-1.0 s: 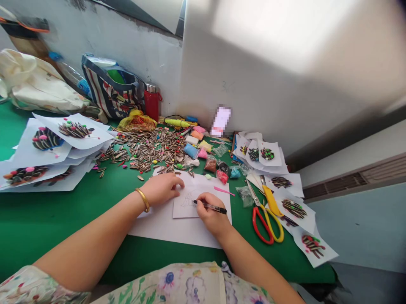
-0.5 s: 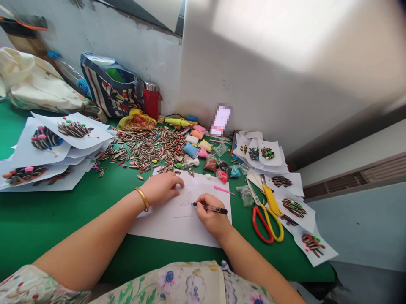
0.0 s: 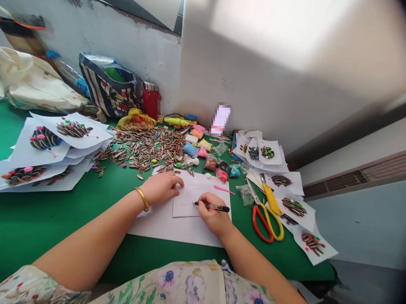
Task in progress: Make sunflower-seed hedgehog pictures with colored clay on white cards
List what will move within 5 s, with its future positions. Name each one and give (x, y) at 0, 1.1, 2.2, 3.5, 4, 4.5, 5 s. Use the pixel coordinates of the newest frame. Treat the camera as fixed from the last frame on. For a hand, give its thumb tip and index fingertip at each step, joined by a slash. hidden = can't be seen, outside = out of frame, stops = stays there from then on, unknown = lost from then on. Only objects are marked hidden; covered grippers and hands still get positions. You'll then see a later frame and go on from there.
right hand: (201, 203)/(198, 205) (202, 202)/(199, 204) (201, 199)/(197, 197) (199, 197)/(196, 192) (201, 195)/(198, 192) (201, 196)/(198, 194) (202, 198)/(198, 197)

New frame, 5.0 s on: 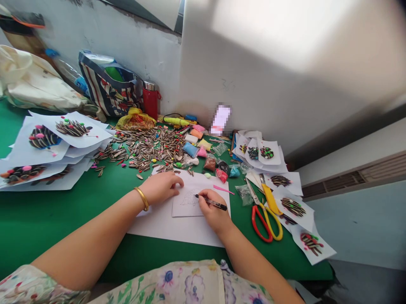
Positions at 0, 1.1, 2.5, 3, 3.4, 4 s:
right hand: (202, 198)/(198, 197) (203, 200)/(200, 202) (206, 201)/(204, 204) (206, 200)/(203, 202) (205, 199)/(202, 201) (205, 198)/(201, 198)

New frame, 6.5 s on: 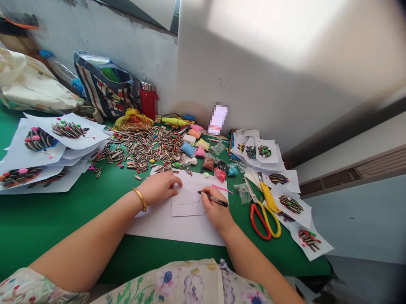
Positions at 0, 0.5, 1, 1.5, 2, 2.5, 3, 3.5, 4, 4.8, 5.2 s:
right hand: (203, 194)/(200, 193) (204, 195)/(201, 196) (205, 196)/(202, 199) (206, 198)/(203, 201) (208, 198)/(205, 201) (208, 198)/(205, 201) (208, 197)/(204, 200) (207, 196)/(203, 198) (207, 195)/(203, 197) (206, 193)/(202, 192) (207, 193)/(203, 193)

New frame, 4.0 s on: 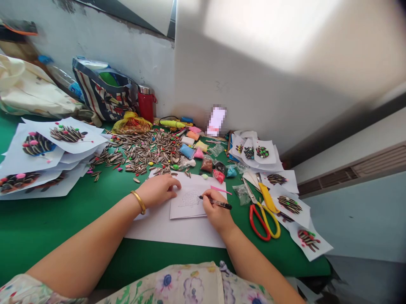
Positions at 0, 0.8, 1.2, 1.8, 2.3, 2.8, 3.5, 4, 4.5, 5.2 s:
black pen: (216, 202) (215, 200) (216, 200) (218, 201) (220, 201) (220, 202) (223, 211) stops
left hand: (175, 194)/(179, 190) (175, 194)/(179, 190) (175, 194)/(179, 190) (175, 194)/(179, 190) (175, 194)/(179, 190) (175, 193)/(179, 189) (178, 186)/(182, 187) (180, 187)/(181, 188) (181, 186)/(182, 187) (181, 187)/(186, 183)
right hand: (206, 197)/(202, 199) (205, 195)/(201, 194) (206, 195)/(202, 195) (208, 196)/(204, 198) (209, 197)/(206, 201) (209, 197)/(205, 199) (225, 187)/(218, 179) (208, 178)/(209, 178) (209, 178)/(209, 175) (210, 175)/(207, 173)

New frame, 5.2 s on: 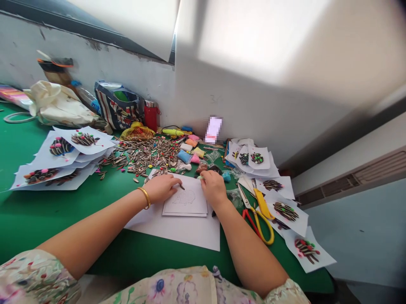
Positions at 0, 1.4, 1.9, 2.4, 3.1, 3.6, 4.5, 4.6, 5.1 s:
small plastic bag of white clay: (184, 166) (184, 166) (184, 166) (184, 166) (184, 166) (191, 166) (197, 181) (197, 181) (195, 184)
left hand: (176, 188)/(181, 186) (182, 162)/(179, 163) (194, 181)/(195, 181) (188, 173)/(187, 177) (186, 163)/(181, 163) (187, 163)/(184, 163) (190, 180)/(192, 177) (190, 181)/(192, 178) (192, 184)/(194, 185)
right hand: (203, 178)/(201, 176) (200, 180)/(198, 179) (197, 182)/(197, 181) (199, 182)/(197, 179) (198, 182)/(197, 178) (199, 181)/(197, 177) (195, 185)/(195, 177) (195, 185)/(197, 177) (194, 186)/(192, 185)

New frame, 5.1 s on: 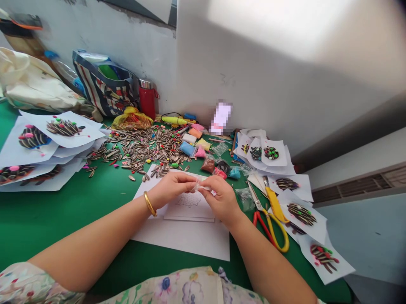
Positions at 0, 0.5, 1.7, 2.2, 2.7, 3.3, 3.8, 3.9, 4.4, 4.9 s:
left hand: (199, 186)/(200, 186) (193, 180)/(199, 174) (198, 185)/(195, 184) (193, 180)/(199, 176) (192, 181)/(204, 180) (187, 179)/(198, 177) (193, 183)/(203, 180) (191, 181)/(201, 178) (193, 183)/(205, 181) (191, 184)/(200, 174)
right hand: (201, 188)/(199, 187) (205, 185)/(203, 179) (202, 187)/(202, 184) (207, 181)/(209, 177) (205, 182)/(210, 179) (206, 181)/(207, 173) (203, 183)/(204, 182) (207, 180)/(205, 180) (205, 181)/(205, 179) (203, 186)/(206, 175)

